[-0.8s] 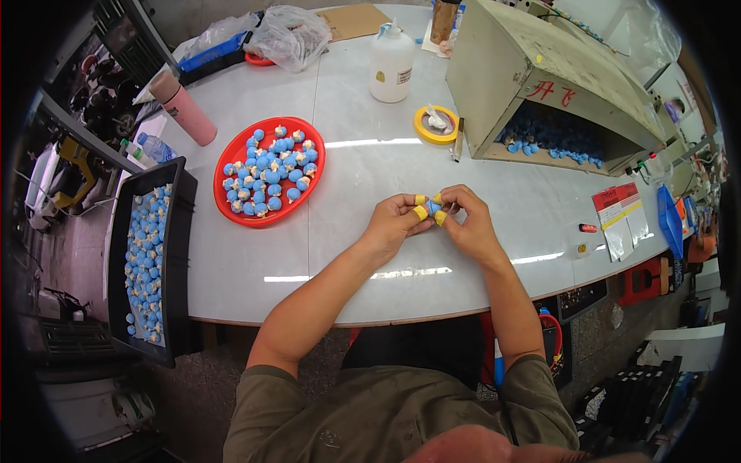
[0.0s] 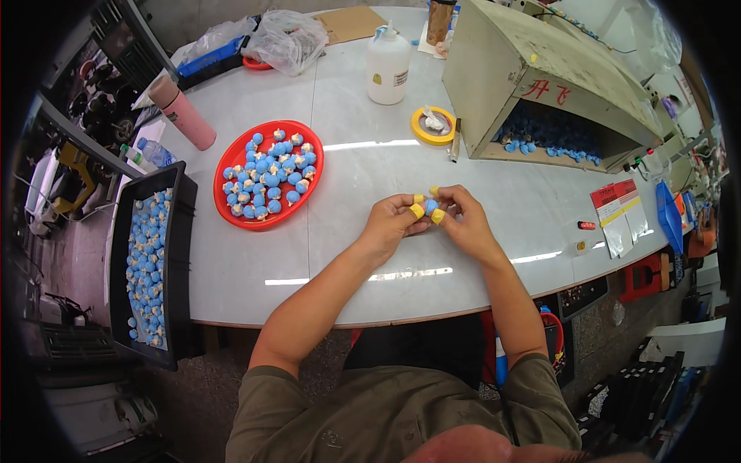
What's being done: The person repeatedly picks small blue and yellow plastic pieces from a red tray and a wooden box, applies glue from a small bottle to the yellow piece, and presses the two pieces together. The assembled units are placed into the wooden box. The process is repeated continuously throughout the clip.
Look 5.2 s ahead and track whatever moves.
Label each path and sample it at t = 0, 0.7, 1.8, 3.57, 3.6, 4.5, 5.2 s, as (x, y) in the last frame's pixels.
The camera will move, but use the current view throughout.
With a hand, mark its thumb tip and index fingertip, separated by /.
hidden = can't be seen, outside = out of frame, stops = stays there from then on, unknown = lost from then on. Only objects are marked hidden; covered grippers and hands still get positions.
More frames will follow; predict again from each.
right hand: (435, 214)/(437, 203) (430, 204)/(433, 214) (435, 206)/(434, 217) (433, 212)/(429, 206) (433, 212)/(429, 207) (434, 221)/(428, 215) (434, 220)/(428, 214)

